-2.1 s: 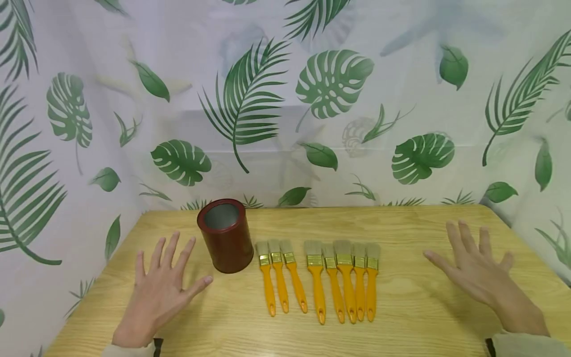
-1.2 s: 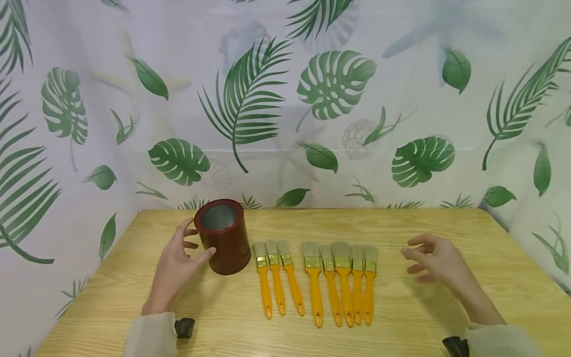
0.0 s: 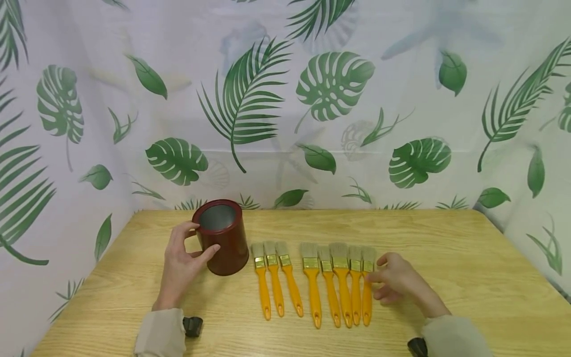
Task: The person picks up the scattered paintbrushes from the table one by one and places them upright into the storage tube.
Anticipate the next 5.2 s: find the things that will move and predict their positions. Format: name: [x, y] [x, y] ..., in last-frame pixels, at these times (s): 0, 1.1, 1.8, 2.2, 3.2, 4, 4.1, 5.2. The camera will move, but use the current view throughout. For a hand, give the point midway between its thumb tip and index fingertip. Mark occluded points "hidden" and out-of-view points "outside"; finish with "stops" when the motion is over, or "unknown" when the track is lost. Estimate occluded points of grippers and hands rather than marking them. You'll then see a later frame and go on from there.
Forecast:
narrow yellow-handled paintbrush: [368, 285] [371, 276] [353, 255] [337, 239] [312, 215] [295, 204] [293, 203] [262, 190]
right hand: [373, 264] [372, 261] [357, 239] [341, 230] [320, 209] [303, 199] [300, 198] [273, 188]

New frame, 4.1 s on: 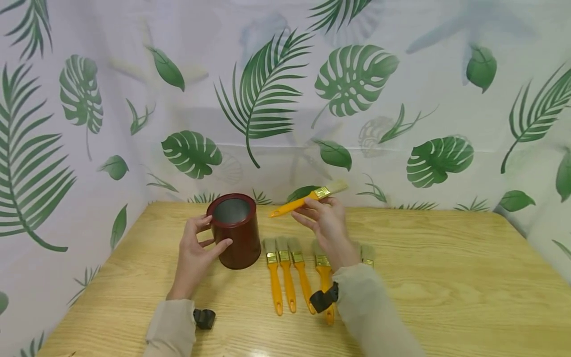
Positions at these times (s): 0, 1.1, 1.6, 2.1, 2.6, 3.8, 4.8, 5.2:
narrow yellow-handled paintbrush: [308, 199] [278, 185] [244, 211] stops
narrow yellow-handled paintbrush: [368, 260] [368, 260] [368, 260] [368, 260] [368, 260] [368, 260] [368, 282] [370, 280]
right hand: [315, 195] [287, 184] [277, 193] [304, 202] [327, 218] [371, 247] [373, 268] [373, 268]

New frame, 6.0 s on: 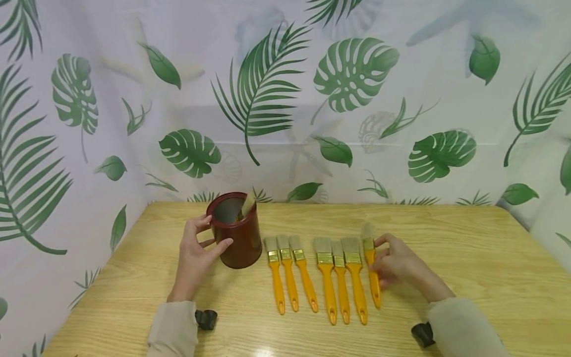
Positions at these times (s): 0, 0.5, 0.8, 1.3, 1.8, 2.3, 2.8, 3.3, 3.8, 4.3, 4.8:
narrow yellow-handled paintbrush: [372, 265] [365, 254] [360, 246] [346, 230] [329, 217] [313, 212] [300, 202] [288, 194] [276, 190] [250, 204] [241, 213]
right hand: [374, 249] [369, 240] [364, 233] [352, 220] [334, 212] [322, 207] [308, 199] [298, 190] [286, 188] [267, 193] [310, 202]

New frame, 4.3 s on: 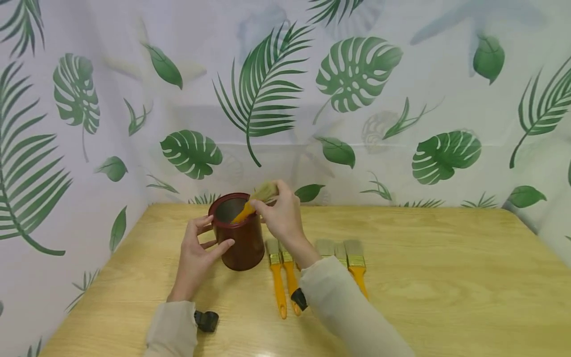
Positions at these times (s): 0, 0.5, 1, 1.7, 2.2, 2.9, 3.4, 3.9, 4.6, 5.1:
narrow yellow-handled paintbrush: [252, 205] [242, 214] stops
wide yellow-handled paintbrush: [360, 279] [360, 279] [360, 279] [360, 279] [360, 279] [359, 283] [363, 281] [362, 272] [356, 250] [350, 240]
right hand: [269, 193] [312, 203] [361, 231] [369, 241] [368, 249] [364, 263] [365, 266] [363, 258] [361, 236] [356, 229]

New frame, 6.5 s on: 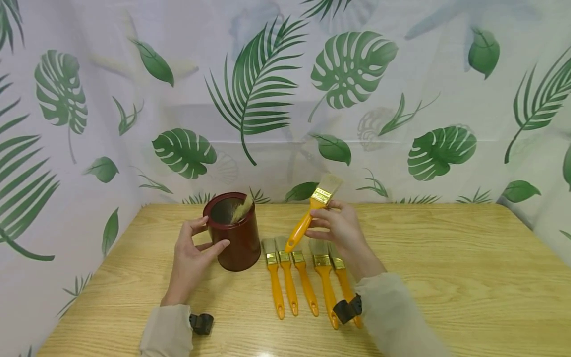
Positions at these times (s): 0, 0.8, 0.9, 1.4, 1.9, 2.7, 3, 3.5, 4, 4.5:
wide yellow-handled paintbrush: [312, 212] [291, 205] [289, 204] [276, 203] [270, 200] [238, 209] stops
right hand: [320, 205] [303, 199] [300, 198] [287, 197] [284, 193] [270, 195] [292, 195] [314, 209] [333, 223] [345, 236]

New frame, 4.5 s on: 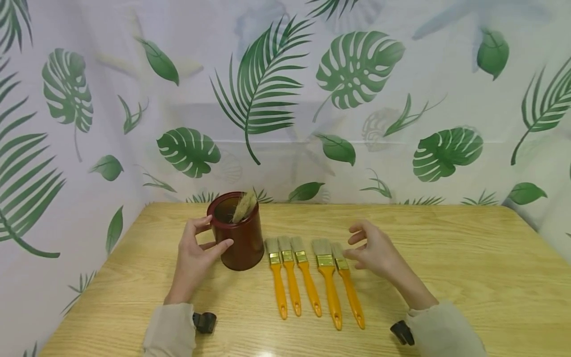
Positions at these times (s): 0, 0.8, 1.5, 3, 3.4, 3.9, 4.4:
narrow yellow-handled paintbrush: [348, 285] [348, 285] [348, 283] [344, 260] [340, 250] [330, 233] [323, 212]
right hand: [349, 236] [352, 252] [352, 263] [348, 249] [344, 238] [338, 222] [331, 207]

